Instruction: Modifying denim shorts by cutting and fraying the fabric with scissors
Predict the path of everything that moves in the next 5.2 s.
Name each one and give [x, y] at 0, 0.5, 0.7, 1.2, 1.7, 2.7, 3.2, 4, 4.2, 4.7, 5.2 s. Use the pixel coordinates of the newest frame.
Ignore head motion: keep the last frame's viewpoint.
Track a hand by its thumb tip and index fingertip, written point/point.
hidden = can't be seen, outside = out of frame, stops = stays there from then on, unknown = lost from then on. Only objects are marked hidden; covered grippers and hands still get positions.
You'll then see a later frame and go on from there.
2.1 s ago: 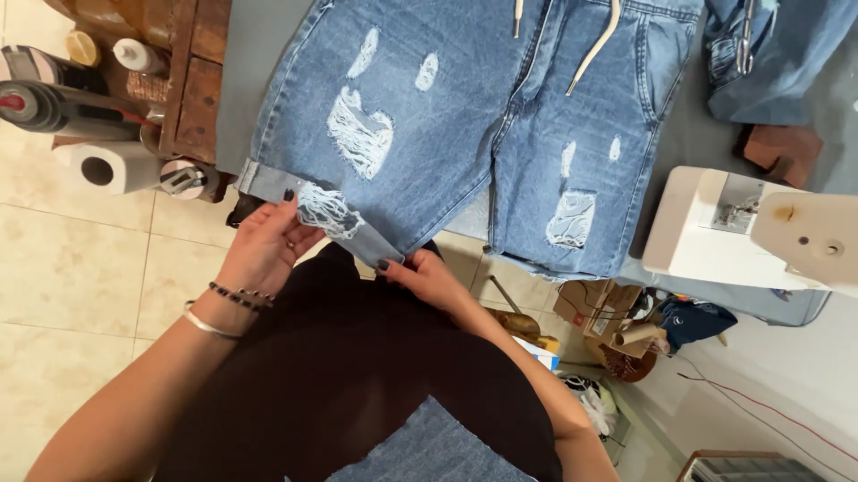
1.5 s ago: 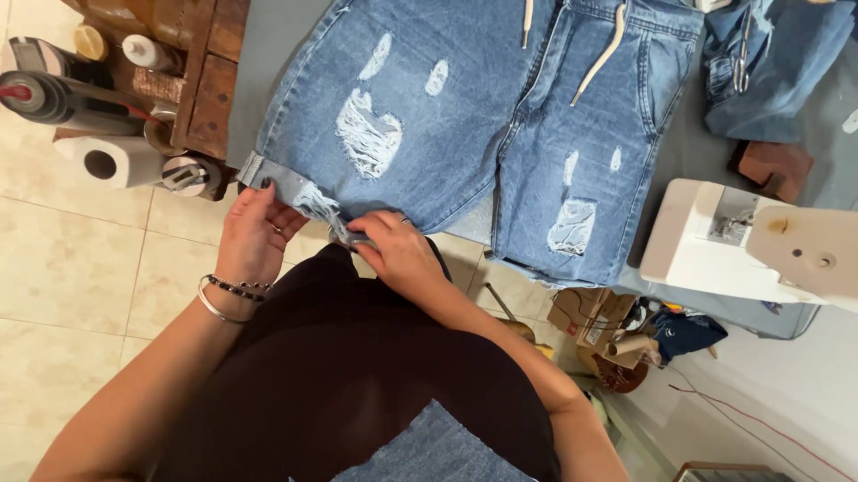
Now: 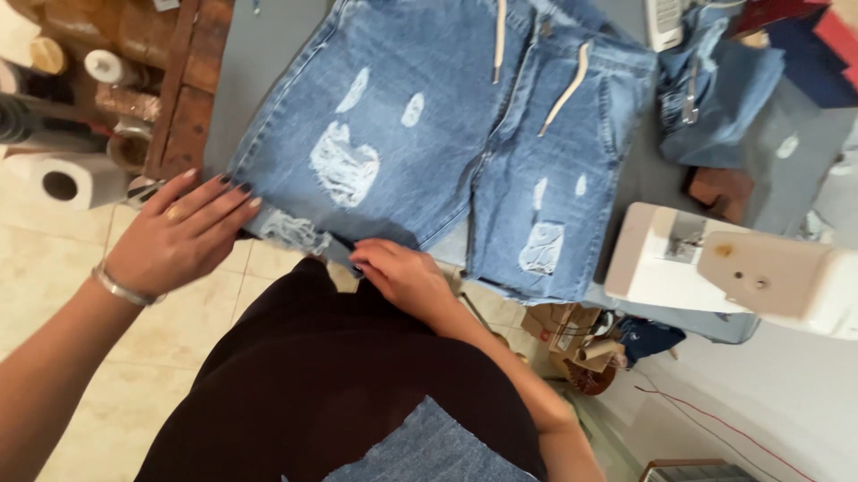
ripped blue denim shorts: [453, 134] [463, 131] [462, 126] [454, 125] [439, 133] [441, 144] [439, 143] [435, 152] [441, 158] [434, 160] [430, 168]
left hand: [238, 229]/[256, 203] [316, 149]/[327, 121] [223, 144]/[221, 109] [233, 213]/[231, 220] [284, 221]/[285, 241] [288, 218]/[303, 230] [329, 266]/[329, 254] [349, 261]/[347, 260] [350, 268]/[344, 271] [349, 266]/[347, 262] [357, 270]/[343, 252]
right hand: [364, 266]/[354, 258] [513, 51]/[536, 5] [511, 50]/outside [400, 206]/[394, 194] [340, 248]/[331, 232] [335, 257]/[323, 246] [330, 249]/[329, 241] [364, 269]/[356, 259] [377, 284]/[360, 265] [375, 287]/[366, 274] [367, 275]/[365, 271]

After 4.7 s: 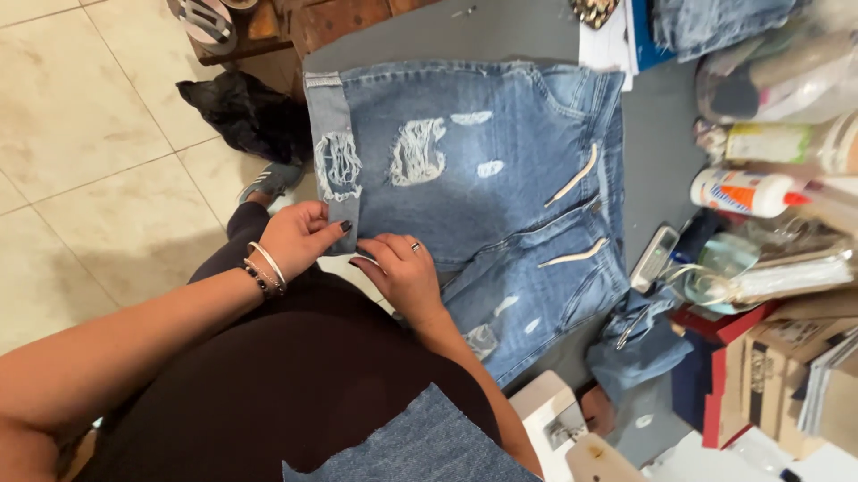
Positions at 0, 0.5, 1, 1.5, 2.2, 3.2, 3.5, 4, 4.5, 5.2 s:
ripped blue denim shorts: [485, 214] [479, 216] [481, 216] [479, 215] [478, 217] [479, 218] [478, 208] [463, 207] [474, 220] [474, 212]
left hand: [342, 226]/[341, 223] [347, 234]/[348, 212] [352, 241]/[357, 207] [355, 242]/[356, 200] [356, 239]/[356, 214] [343, 236]/[346, 223] [345, 235]/[346, 221] [345, 238]/[346, 224] [333, 241]/[325, 238] [330, 236]/[330, 228]
right hand: [355, 259]/[360, 242] [359, 245]/[361, 240] [366, 235]/[367, 231] [362, 205]/[354, 201] [358, 206]/[372, 183] [488, 66]/[484, 48] outside/[468, 13] [460, 9]/[459, 22] [452, 179]/[453, 164] [483, 334]/[485, 323]

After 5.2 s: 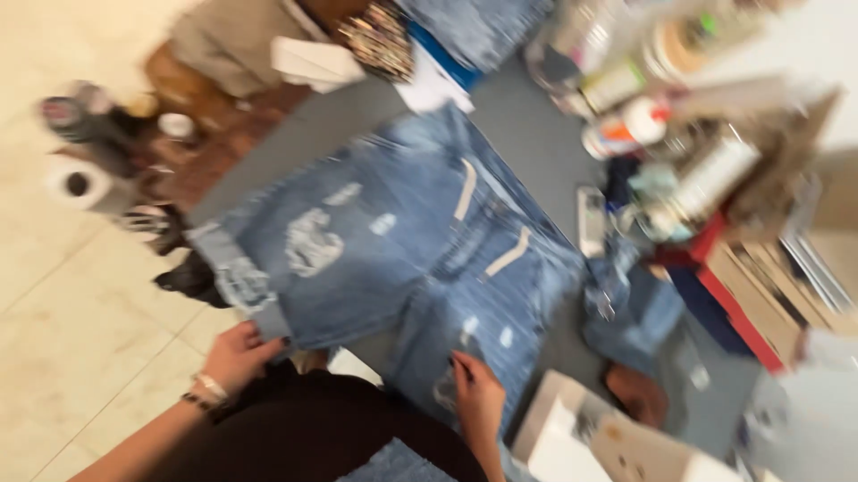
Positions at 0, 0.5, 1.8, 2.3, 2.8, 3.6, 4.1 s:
right hand: [456, 364]/[454, 353] [460, 365]/[458, 357] [440, 349]/[438, 346] [441, 351]/[440, 347] [439, 348]/[439, 345] [441, 347]/[440, 343] [465, 338]/[473, 327]

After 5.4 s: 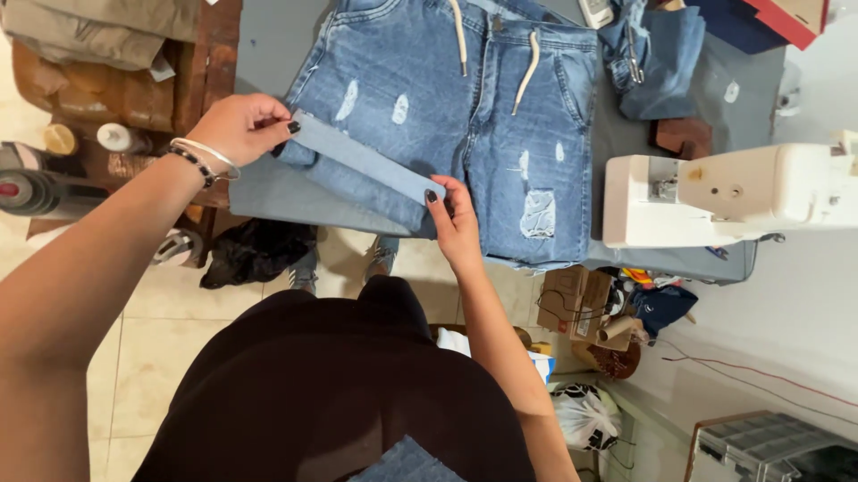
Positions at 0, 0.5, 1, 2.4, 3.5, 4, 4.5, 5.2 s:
ripped blue denim shorts: [453, 123] [459, 118] [457, 120] [451, 118] [428, 130] [429, 127] [432, 131] [424, 129]
left hand: [292, 130]/[291, 126] [321, 141]/[342, 124] [322, 165]/[340, 156] [267, 179]/[271, 174] [304, 214]/[308, 210] [315, 236]/[319, 236] [294, 241]/[293, 250] [307, 247]/[311, 254]
right hand: [434, 195]/[436, 179] [424, 204]/[428, 168] [408, 202]/[408, 201] [409, 238]/[410, 229] [346, 247]/[335, 233] [336, 228]/[333, 215] [333, 224]/[333, 216] [325, 232]/[319, 225]

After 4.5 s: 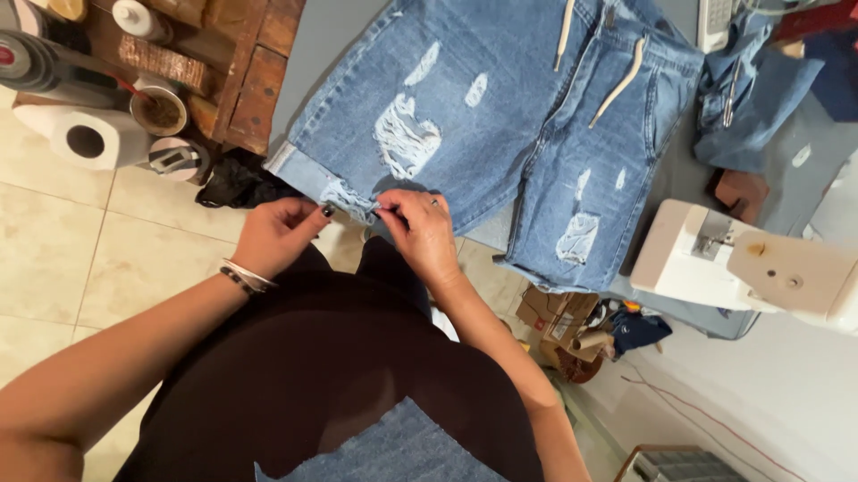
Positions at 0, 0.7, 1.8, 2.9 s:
left hand: [327, 212]/[323, 219] [340, 221]/[342, 229] [353, 244]/[347, 232] [402, 264]/[399, 247]
right hand: [377, 209]/[380, 201] [367, 216]/[363, 208] [398, 227]/[395, 221] [406, 241]/[401, 234]

